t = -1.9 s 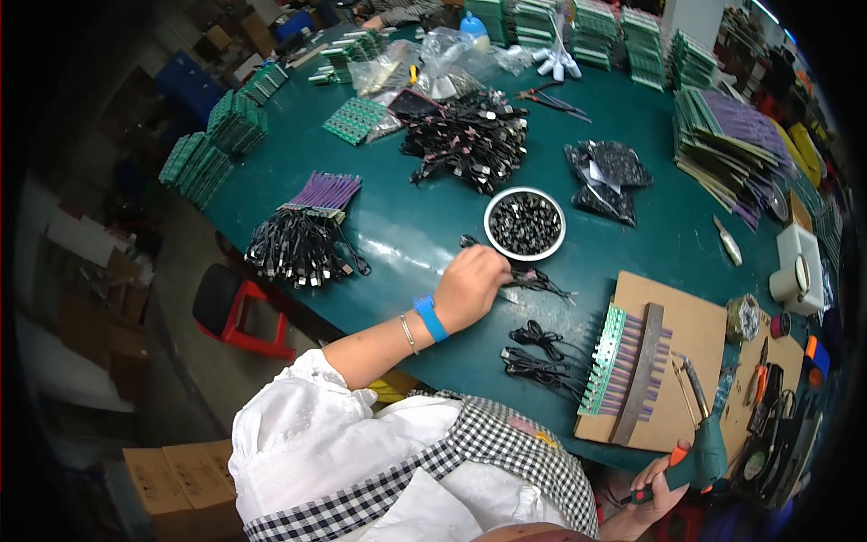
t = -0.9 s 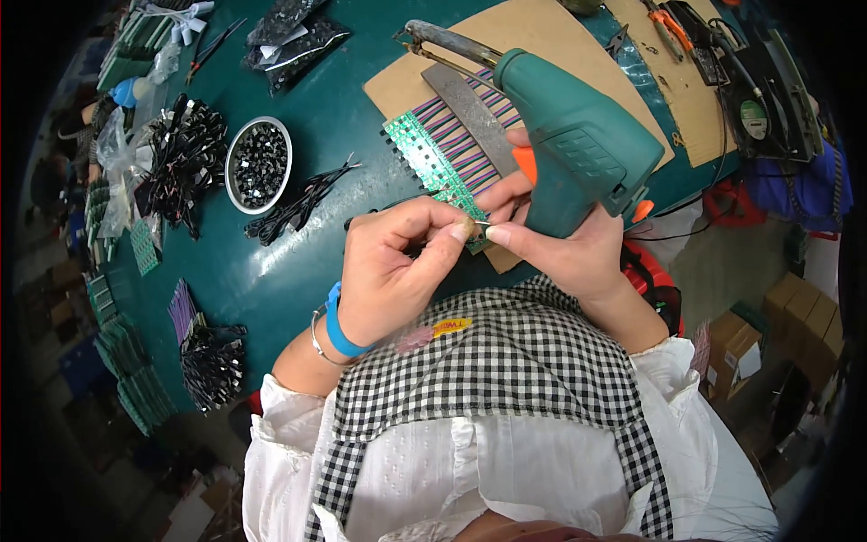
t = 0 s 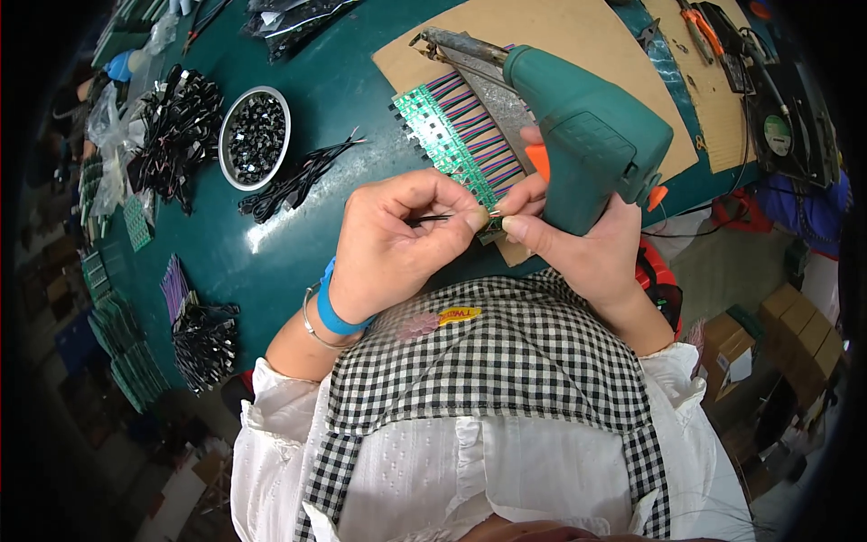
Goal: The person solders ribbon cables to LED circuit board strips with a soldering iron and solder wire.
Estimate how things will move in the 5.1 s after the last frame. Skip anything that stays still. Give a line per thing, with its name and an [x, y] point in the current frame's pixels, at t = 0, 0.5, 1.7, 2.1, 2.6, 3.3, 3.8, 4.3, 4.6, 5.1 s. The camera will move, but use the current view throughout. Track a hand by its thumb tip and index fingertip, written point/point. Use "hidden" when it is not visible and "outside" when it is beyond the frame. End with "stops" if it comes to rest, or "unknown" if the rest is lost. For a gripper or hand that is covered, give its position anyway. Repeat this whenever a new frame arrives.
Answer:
green soldering gun: [583, 129] [568, 127] [643, 213] [666, 206] [665, 211] [648, 223] [669, 205] [678, 191] [679, 191] [659, 163]
coiled black USB cable: [428, 218] [429, 218] [420, 167] [427, 166] [424, 171] [436, 177] [434, 179] [382, 202] [382, 202] hidden
coiled black USB cable: hidden hidden hidden hidden hidden hidden hidden [317, 164] [346, 146] [372, 185]
left hand: [476, 220]/[475, 216] [476, 213]/[470, 208] [442, 162]/[436, 166] [443, 161]/[436, 163] [442, 169]/[435, 166] [450, 170]/[440, 172] [445, 169]/[437, 169] [328, 174]/[319, 170] [357, 150]/[346, 146] [418, 167]/[411, 163]
right hand: [510, 218]/[526, 155] [503, 218]/[513, 137] [609, 275]/[610, 227] [627, 268]/[623, 212] [631, 275]/[624, 212] [613, 284]/[617, 228] [632, 271]/[626, 204] [640, 260]/[632, 188] [639, 263]/[631, 188] [608, 233]/[615, 156]

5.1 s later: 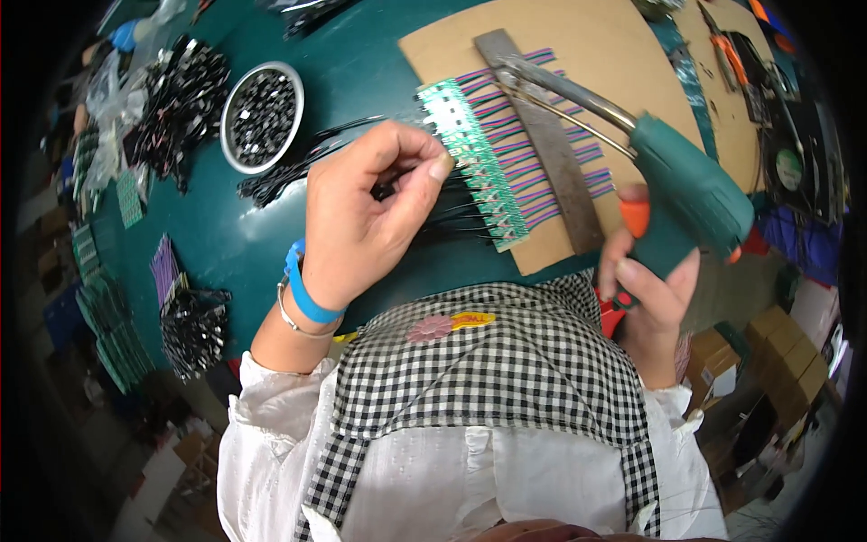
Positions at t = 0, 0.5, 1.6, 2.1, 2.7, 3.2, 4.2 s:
green soldering gun: [684, 190] [626, 148] [680, 203] [660, 227] [676, 223] [654, 223] [683, 218]
coiled black USB cable: [389, 183] [470, 239] [427, 141] [430, 135] [430, 134] [428, 135] [426, 155]
left hand: [441, 167]/[433, 162] [505, 235]/[509, 226] [455, 144]/[443, 143] [452, 142]/[445, 141] [453, 143]/[444, 142] [453, 141]/[443, 141] [453, 147]/[457, 133]
right hand: [628, 254]/[639, 175] [538, 234]/[553, 194] [625, 264]/[638, 195] [613, 287]/[624, 231] [622, 285]/[636, 222] [611, 281]/[622, 239] [636, 280]/[642, 217]

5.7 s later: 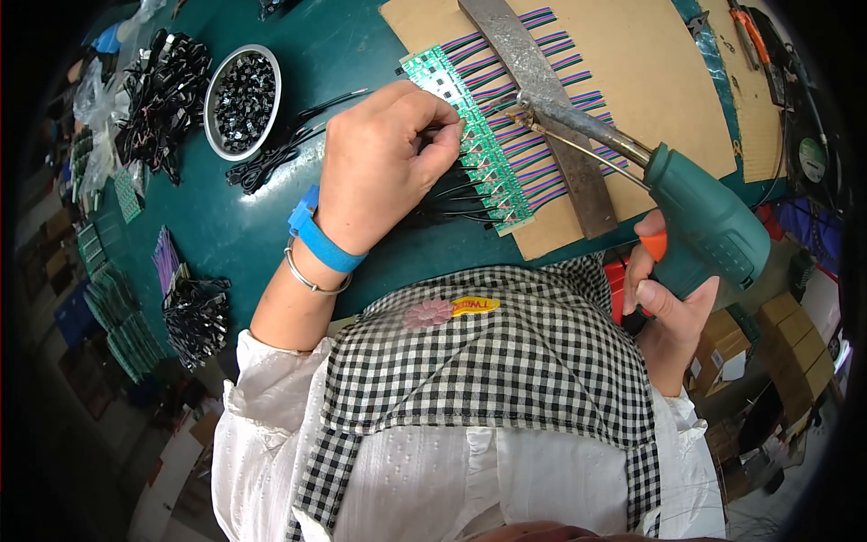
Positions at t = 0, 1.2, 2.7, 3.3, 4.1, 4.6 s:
green soldering gun: [700, 217] [699, 214] [706, 192] [683, 197] [701, 187] [702, 197]
coiled black USB cable: [284, 146] [284, 146] [370, 128] [415, 106] [416, 108] [420, 119]
left hand: [451, 128]/[449, 125] [453, 126]/[449, 122] [409, 115]/[400, 115] [446, 104]/[430, 101] [439, 106]/[431, 104] [449, 113]/[436, 108]
right hand: [647, 283]/[659, 211] [640, 281]/[656, 200] [652, 263]/[659, 181] [629, 270]/[645, 187] [647, 256]/[652, 182] [650, 265]/[656, 188]

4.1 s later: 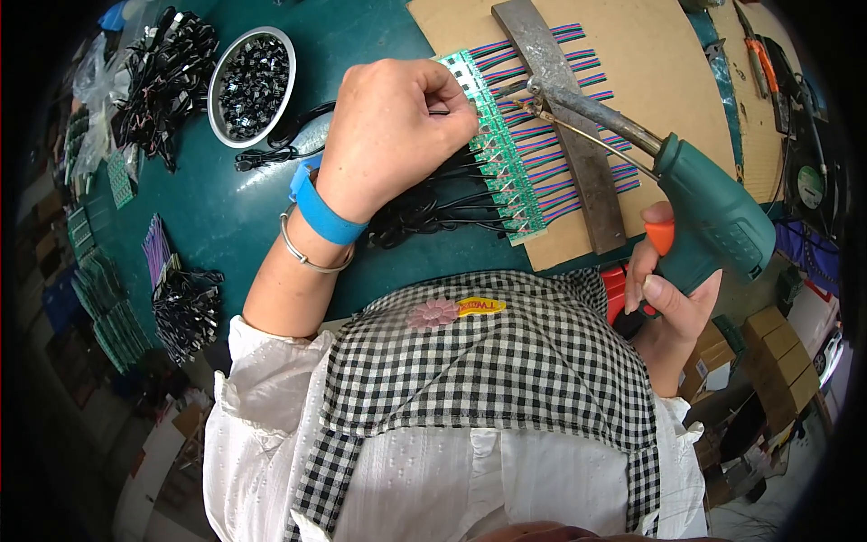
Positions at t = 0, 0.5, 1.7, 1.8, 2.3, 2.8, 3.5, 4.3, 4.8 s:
green soldering gun: [709, 210] [708, 219] [713, 218] [729, 214] [803, 130] hidden [783, 126] [701, 82] [660, 73]
coiled black USB cable: [439, 108] [441, 120] [443, 107] [441, 103] [406, 138] [379, 154] [379, 154] hidden hidden
coiled black USB cable: [289, 131] [289, 131] [289, 131] [289, 131] [300, 121] [311, 112] [268, 104] [383, 115] [461, 143]
left hand: [461, 108]/[451, 106] [469, 116]/[457, 110] [472, 112]/[452, 110] [472, 114]/[450, 114] [427, 129]/[422, 128] [292, 114]/[278, 108] [378, 91]/[370, 80] [442, 97]/[442, 80] [535, 151]/[528, 136]
right hand: [654, 272]/[661, 201] [656, 281]/[664, 206] [663, 277]/[670, 201] [675, 276]/[680, 198] [770, 136]/[770, 100] [796, 175]/[810, 138] [721, 198]/[729, 100] [627, 161]/[639, 83] [564, 149]/[574, 128]

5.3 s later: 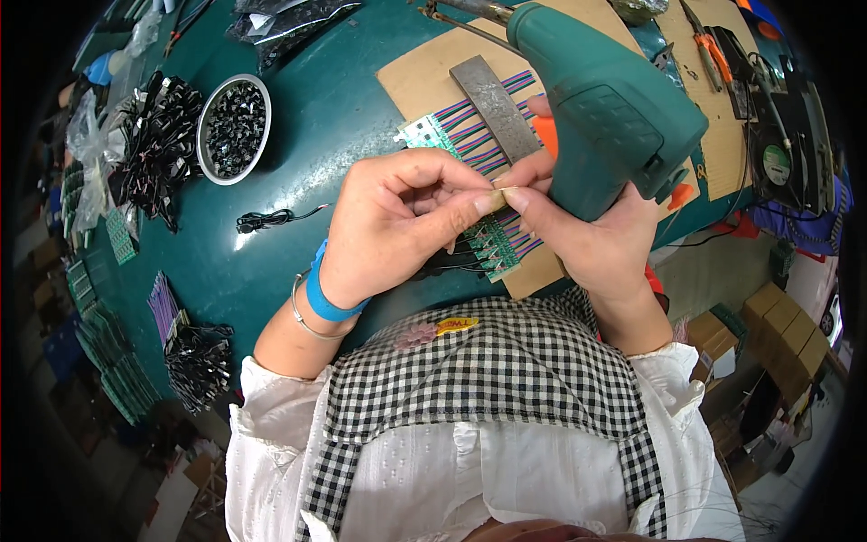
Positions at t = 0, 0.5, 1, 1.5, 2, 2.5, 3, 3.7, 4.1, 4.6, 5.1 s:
green soldering gun: [603, 106] [606, 106] [596, 127] [663, 215] [636, 224] [665, 213] [652, 224] [669, 213] [673, 209] [688, 202] [685, 199]
coiled black USB cable: [420, 206] [413, 203] [411, 196] [403, 175] [404, 175] [409, 173] [412, 175] [415, 169] [417, 168] [365, 196] [365, 196]
coiled black USB cable: [267, 220] [267, 220] [267, 220] [267, 220] [267, 220] [267, 220] [267, 220] [267, 220] [267, 220] [267, 220] [309, 186]
left hand: [489, 203]/[489, 196] [489, 194]/[488, 189] [456, 182]/[441, 187] [425, 162]/[415, 167] [422, 164]/[414, 169] [424, 162]/[414, 169] [433, 162]/[421, 166] [428, 161]/[421, 164] [430, 162]/[422, 162] [306, 184]/[303, 176] [308, 191]/[299, 187]
right hand: [516, 192]/[523, 171] [512, 188]/[520, 172] [513, 214]/[521, 213] [607, 276]/[617, 208] [589, 287]/[595, 234] [615, 277]/[620, 215] [608, 292]/[615, 225] [618, 279]/[626, 217] [624, 273]/[627, 204] [639, 272]/[637, 194] [633, 276]/[634, 195]

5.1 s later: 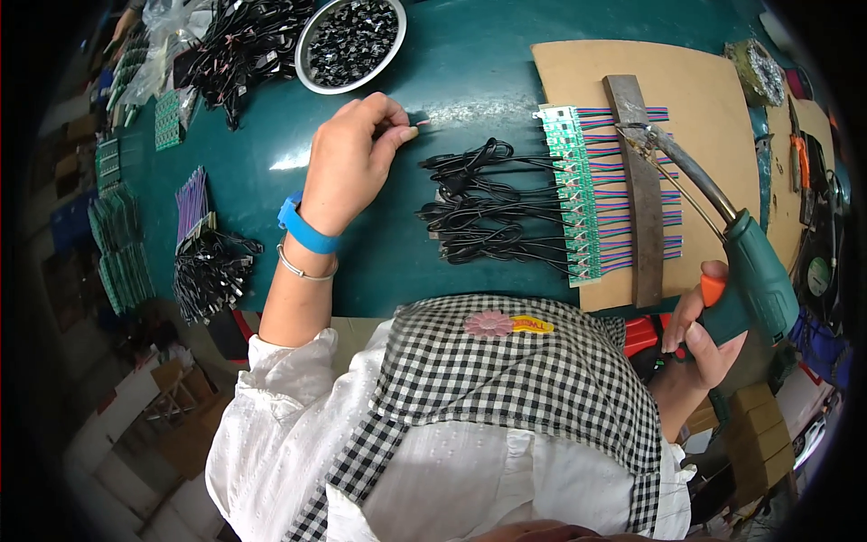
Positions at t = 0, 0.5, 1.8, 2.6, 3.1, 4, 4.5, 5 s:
green soldering gun: [755, 278] [743, 283] [717, 264] [713, 263] [731, 264] [715, 275] [739, 262] [758, 272]
coiled black USB cable: [404, 127] [527, 148] [540, 126] [533, 124] [534, 127] [492, 175] [494, 166] [506, 144]
left hand: [408, 131]/[402, 124] [537, 134]/[541, 130] [547, 131]/[546, 123] [545, 133]/[538, 126] [546, 133]/[538, 123] [555, 140]/[547, 129] [559, 130]/[550, 125] [526, 163]/[521, 137]
right hand: [694, 326]/[713, 256] [687, 321]/[707, 259] [660, 317]/[685, 259] [657, 311]/[676, 262] [681, 311]/[700, 249] [656, 325]/[677, 266] [686, 308]/[698, 251] [705, 313]/[718, 249]

